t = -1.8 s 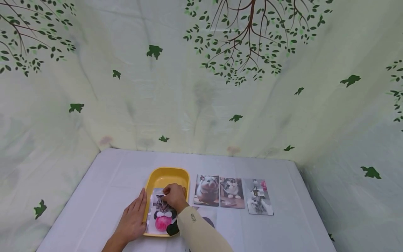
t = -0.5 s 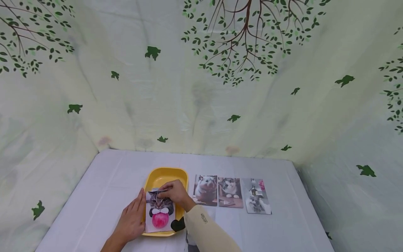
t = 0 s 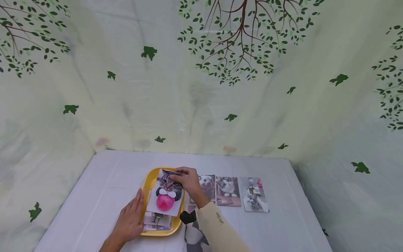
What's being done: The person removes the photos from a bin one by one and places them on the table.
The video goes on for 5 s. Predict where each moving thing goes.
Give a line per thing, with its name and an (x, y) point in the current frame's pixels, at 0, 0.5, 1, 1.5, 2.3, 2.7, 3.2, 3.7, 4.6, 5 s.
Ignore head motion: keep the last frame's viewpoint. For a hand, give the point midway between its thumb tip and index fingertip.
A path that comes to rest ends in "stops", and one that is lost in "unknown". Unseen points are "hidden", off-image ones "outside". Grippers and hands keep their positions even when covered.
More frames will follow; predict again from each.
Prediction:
photo of tabby cat with pink ball: (166, 193) (194, 191) (222, 209) (232, 228) (228, 231) stops
right hand: (165, 174) (193, 173) (218, 190) (226, 209) (221, 210) (207, 197) (166, 184) (152, 189) (157, 192) (154, 195)

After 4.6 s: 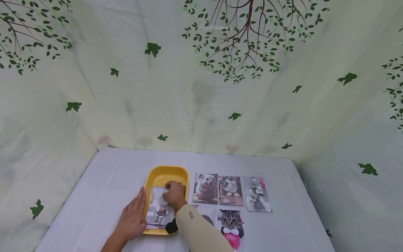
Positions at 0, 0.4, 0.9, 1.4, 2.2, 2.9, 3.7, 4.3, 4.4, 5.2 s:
photo of pale cat with wine glass: (161, 207) (160, 210) (161, 210) (162, 209) (182, 189) (235, 200) (264, 229) (262, 234) stops
right hand: (159, 191) (156, 193) (152, 193) (153, 191) (180, 170) (231, 180) (256, 209) (251, 214) (251, 214) (210, 188)

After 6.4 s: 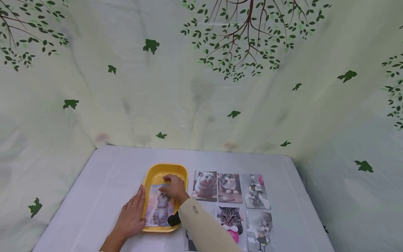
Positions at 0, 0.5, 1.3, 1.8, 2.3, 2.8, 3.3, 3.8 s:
photo of kitten on pastel background: (161, 206) (161, 208) (160, 201) (172, 186) (205, 182) (249, 192) (287, 218) (293, 232)
right hand: (156, 184) (155, 187) (152, 182) (168, 166) (202, 162) (245, 170) (276, 194) (281, 209)

